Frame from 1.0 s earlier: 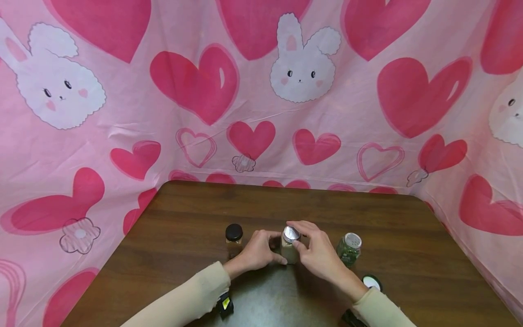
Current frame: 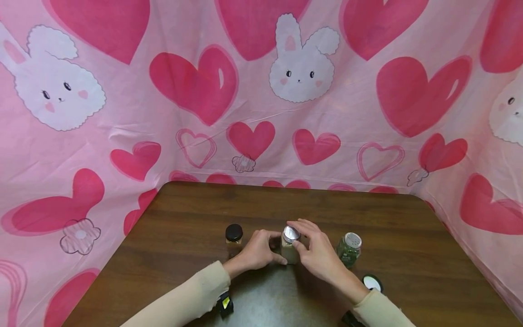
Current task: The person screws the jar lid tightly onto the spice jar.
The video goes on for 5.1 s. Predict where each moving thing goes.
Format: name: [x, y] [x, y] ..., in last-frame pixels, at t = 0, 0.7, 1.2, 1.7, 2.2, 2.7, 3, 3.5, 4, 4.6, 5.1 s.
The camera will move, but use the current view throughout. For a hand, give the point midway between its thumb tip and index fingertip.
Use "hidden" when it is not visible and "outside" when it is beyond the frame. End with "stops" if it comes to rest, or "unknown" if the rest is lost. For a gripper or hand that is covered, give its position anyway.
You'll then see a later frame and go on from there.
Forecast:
left hand: [290, 254] [289, 254] [289, 254] [289, 254] [288, 250] [287, 248] [284, 249] [284, 253] [290, 257] [304, 264] [313, 267]
right hand: [291, 235] [292, 236] [296, 238] [299, 240] [301, 243] [303, 247] [305, 248] [307, 249] [308, 252] [309, 256] [313, 259]

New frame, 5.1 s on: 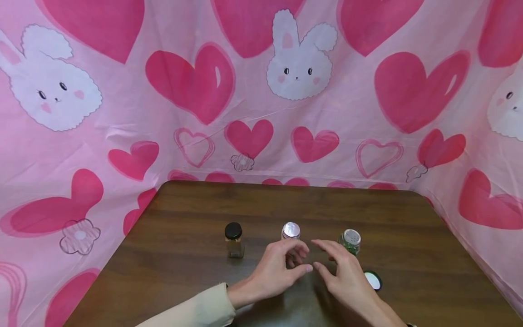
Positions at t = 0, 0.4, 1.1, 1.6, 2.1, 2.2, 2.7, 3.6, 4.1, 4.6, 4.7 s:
left hand: [312, 265] [317, 265] [320, 265] [324, 264] [332, 269] [334, 269] [340, 270] [344, 268] [346, 265] [345, 257] [346, 256]
right hand: [312, 256] [317, 258] [321, 260] [325, 265] [330, 269] [331, 269] [337, 270] [352, 271] [361, 273] [363, 274] [365, 275]

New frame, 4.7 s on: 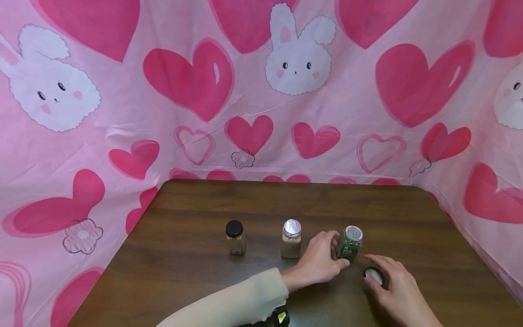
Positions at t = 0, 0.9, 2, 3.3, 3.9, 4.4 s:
right hand: [367, 271] [368, 276] [370, 277] [374, 281] stops

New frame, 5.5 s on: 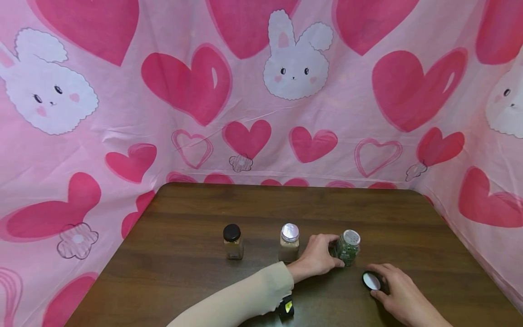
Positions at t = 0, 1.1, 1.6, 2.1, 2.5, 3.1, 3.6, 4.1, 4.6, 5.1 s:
black jar lid with white liner: [372, 282] [371, 281] [371, 278] [373, 275] [373, 270] [372, 267] [372, 266] [374, 263] [374, 260] [373, 257]
right hand: [370, 285] [368, 285] [368, 283] [370, 279] [370, 274] [370, 272] [369, 271] [372, 267] [372, 264] [371, 261]

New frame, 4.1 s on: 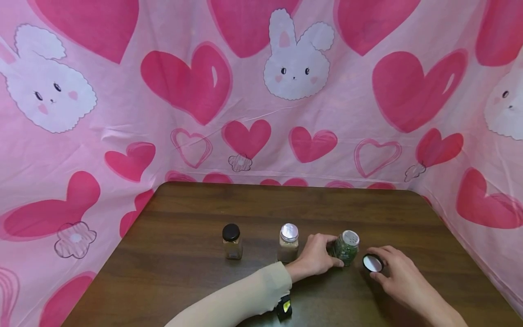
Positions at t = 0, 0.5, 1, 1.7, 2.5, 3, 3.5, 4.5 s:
black jar lid with white liner: [373, 263] [374, 260] [372, 258] [371, 252] [371, 247] [369, 247] [369, 245] [369, 242]
right hand: [371, 267] [371, 264] [370, 261] [369, 256] [368, 252] [367, 252] [366, 249] [363, 245]

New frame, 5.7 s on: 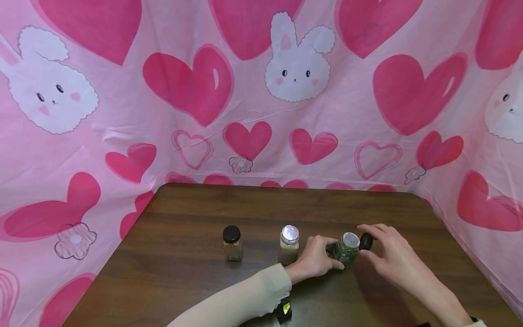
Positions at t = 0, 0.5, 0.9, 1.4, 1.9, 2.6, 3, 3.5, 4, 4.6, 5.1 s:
black jar lid with white liner: [366, 242] [363, 240] [360, 239] [356, 239] [355, 239] stops
right hand: [361, 244] [358, 242] [356, 241] [352, 239] [350, 242] [345, 244] [345, 243] [344, 244] [347, 242] stops

